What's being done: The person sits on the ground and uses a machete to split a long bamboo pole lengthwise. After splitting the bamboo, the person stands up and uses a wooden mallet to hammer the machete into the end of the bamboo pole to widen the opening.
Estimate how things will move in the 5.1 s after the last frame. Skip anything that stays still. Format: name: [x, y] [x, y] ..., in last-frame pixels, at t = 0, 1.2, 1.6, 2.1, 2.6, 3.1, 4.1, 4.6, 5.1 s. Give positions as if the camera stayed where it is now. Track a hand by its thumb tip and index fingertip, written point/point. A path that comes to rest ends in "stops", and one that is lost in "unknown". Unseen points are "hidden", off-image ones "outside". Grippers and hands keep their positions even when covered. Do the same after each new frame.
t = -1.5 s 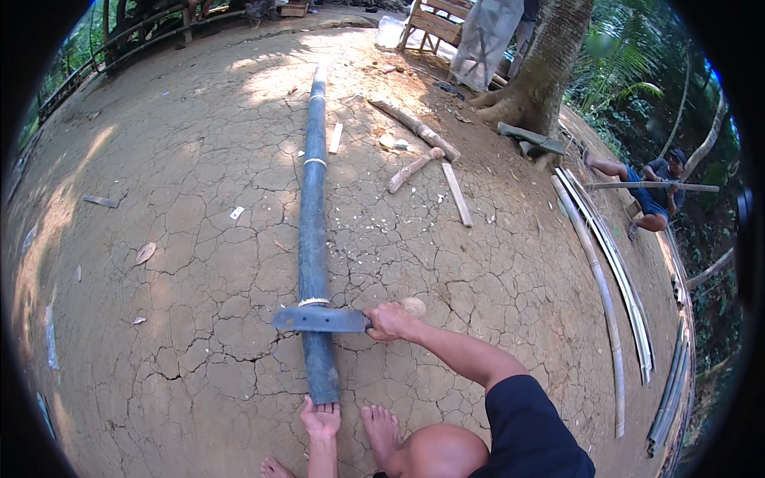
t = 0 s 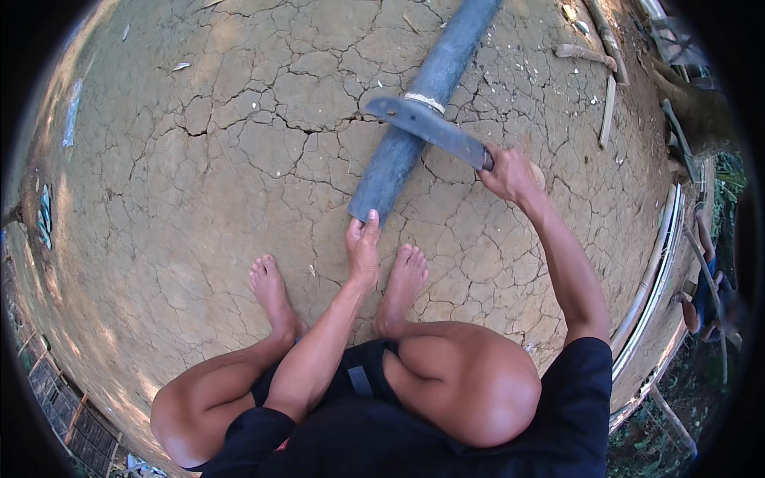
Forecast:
long dark bamboo pole: [438, 78] [459, 94] [474, 78] [499, 57] [472, 92] [457, 82] [459, 97] [472, 116] [479, 109]
machete with holes in blade: [452, 139] [484, 118] [462, 169] [501, 126] [511, 148] [481, 147] [480, 142] [490, 157] [544, 125]
left hand: [372, 212]/[375, 208] [406, 232]/[397, 238] [413, 237]/[403, 241] [416, 244]/[409, 253] [406, 232]/[407, 249] [388, 227]/[387, 233] [393, 227]/[396, 240] [425, 248]/[420, 264] [401, 231]/[413, 240]
right hand: [485, 163]/[490, 157] [495, 172]/[500, 166] [495, 189]/[501, 181] [505, 173]/[512, 167] [513, 192]/[518, 193] [496, 191]/[503, 184] [495, 187]/[496, 179] [508, 200]/[514, 194] [535, 166]/[537, 172]

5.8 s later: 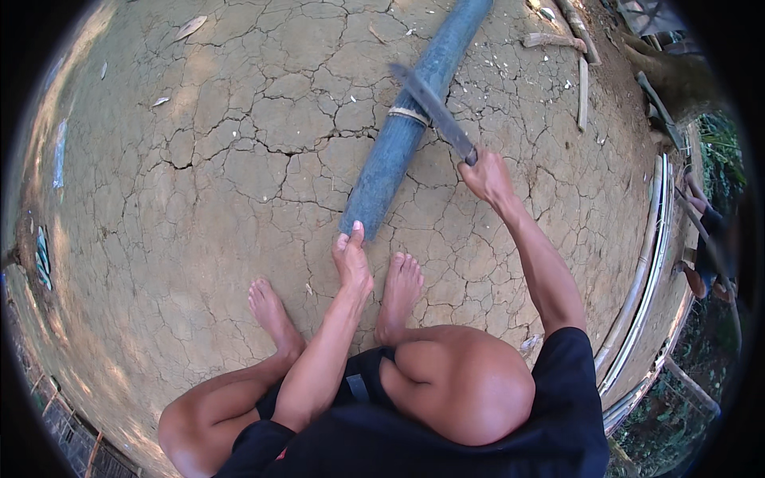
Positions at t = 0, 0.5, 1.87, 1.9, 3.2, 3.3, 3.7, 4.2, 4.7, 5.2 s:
long dark bamboo pole: [421, 93] [436, 97] [416, 113] [415, 113] [424, 125] [424, 125] [419, 116] [421, 115] [430, 111] [441, 110]
machete with holes in blade: [447, 124] [444, 150] [454, 135] [443, 145] [432, 204] [430, 218] [439, 178] [431, 192] [453, 156] [476, 130]
left hand: [356, 219]/[360, 224] [382, 232]/[385, 233] [360, 224]/[360, 217] [359, 223]/[359, 216] [394, 238]/[396, 241] [391, 237]/[393, 239] [360, 215]/[365, 212] [368, 228]/[371, 222] [391, 238]/[389, 235] [402, 243]/[397, 249]
right hand: [462, 178]/[466, 171] [473, 187]/[476, 177] [467, 184]/[468, 178] [467, 188]/[468, 181] [480, 216]/[483, 207] [480, 217]/[481, 205] [479, 211]/[484, 204] [478, 197]/[480, 185] [487, 189]/[490, 183] [488, 186]/[493, 179]

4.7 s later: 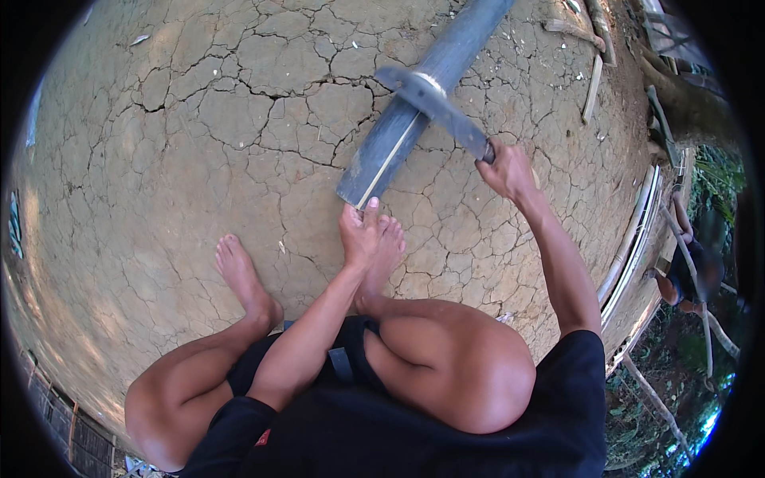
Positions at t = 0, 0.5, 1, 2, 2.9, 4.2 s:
long dark bamboo pole: [438, 69] [448, 71] [470, 12] [243, 38] [251, 42] [240, 143]
machete with holes in blade: [454, 121] [484, 98] [543, 131] [501, 189] stops
left hand: [375, 199]/[373, 194] [386, 204]/[380, 210] [339, 183]/[340, 181] [90, 347]/[93, 352] [161, 295]/[136, 274] [230, 218]/[192, 181]
right hand: [483, 160]/[487, 154] [485, 158]/[490, 151] [502, 141]/[499, 150] [299, 113]/[304, 106] [366, 122]/[365, 118] [402, 154]/[401, 152]

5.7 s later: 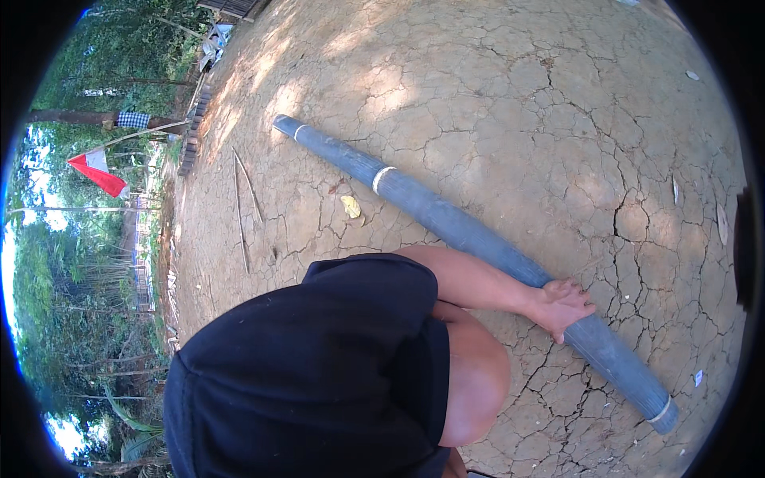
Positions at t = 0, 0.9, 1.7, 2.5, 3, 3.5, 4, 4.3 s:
long dark bamboo pole: [460, 227] hidden hidden hidden hidden hidden [28, 327] [39, 328]
machete with holes in blade: hidden outside [179, 411] [166, 348] [136, 368] [113, 379] [54, 367] [32, 347]
right hand: [530, 445]/[528, 457] outside/[260, 466] [189, 389]/[194, 372] [174, 335]/[181, 326] [151, 362]/[153, 352] [127, 370]/[130, 369] [71, 357]/[76, 364] [42, 337]/[42, 349]

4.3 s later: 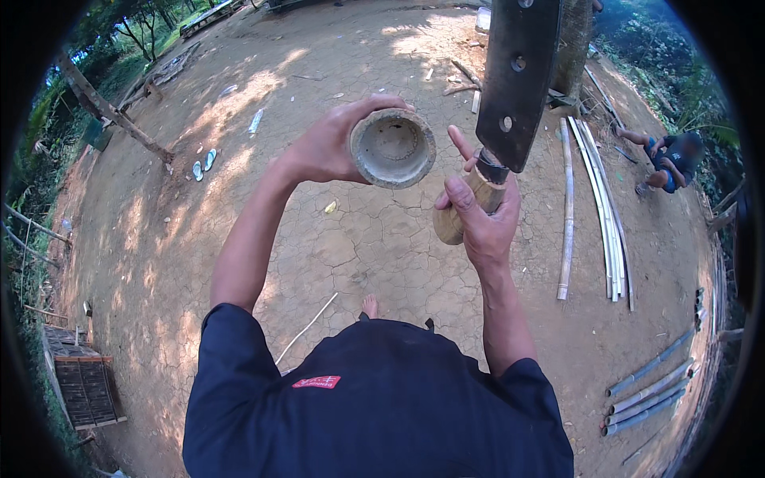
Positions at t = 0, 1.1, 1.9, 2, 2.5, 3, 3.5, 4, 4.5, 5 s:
long dark bamboo pole: [392, 148] [457, 131] [442, 61] [446, 64] [463, 88] [469, 108] [466, 137] [468, 165] [477, 177] [483, 186]
machete with holes in blade: [508, 114] [562, 155] [524, 126] [520, 120] [512, 121] [512, 132] [498, 147] [501, 180] [503, 187] [506, 195]
left hand: [381, 183]/[407, 107] [460, 167]/[460, 92] [454, 103]/[435, 38] [457, 107]/[439, 40] [474, 132]/[465, 57] [475, 147]/[473, 72] [470, 172]/[475, 97] [481, 199]/[491, 132] [485, 206]/[495, 142] [488, 213]/[501, 148]
right hand: [451, 180]/[465, 147] [507, 203]/[512, 190] [486, 213]/[488, 187] [485, 213]/[488, 185] [483, 213]/[488, 204] [483, 217]/[490, 214] [480, 242]/[495, 247] [486, 271]/[496, 276] [493, 278]/[505, 281] [496, 282]/[509, 287]

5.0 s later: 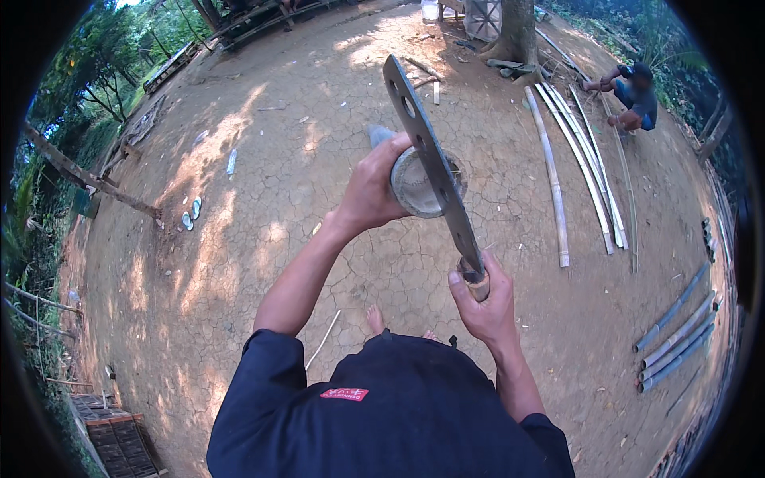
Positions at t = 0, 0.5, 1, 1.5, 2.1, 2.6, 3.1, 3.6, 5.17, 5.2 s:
long dark bamboo pole: [416, 179] [422, 189] [430, 197] [436, 198] [440, 190] [441, 153] [430, 160] [429, 162] [471, 188] [471, 191]
machete with holes in blade: [440, 182] [449, 192] [457, 201] [461, 202] [456, 201] [476, 159] [476, 173] [477, 167] [492, 193] [492, 195]
left hand: [431, 204]/[422, 137] [437, 213]/[432, 151] [442, 218]/[440, 160] [446, 218]/[444, 160] [449, 213]/[448, 153] [457, 186]/[435, 111] [431, 192]/[409, 133] [432, 163]/[390, 88] [479, 216]/[467, 151] [479, 217]/[468, 153]
right hand: [449, 273]/[466, 275] [455, 283]/[469, 282] [461, 288]/[476, 287] [464, 288]/[478, 286] [467, 283]/[480, 278] [479, 246]/[492, 249] [476, 254]/[485, 250] [479, 236]/[487, 232] [498, 267]/[508, 267] [498, 269]/[507, 269]

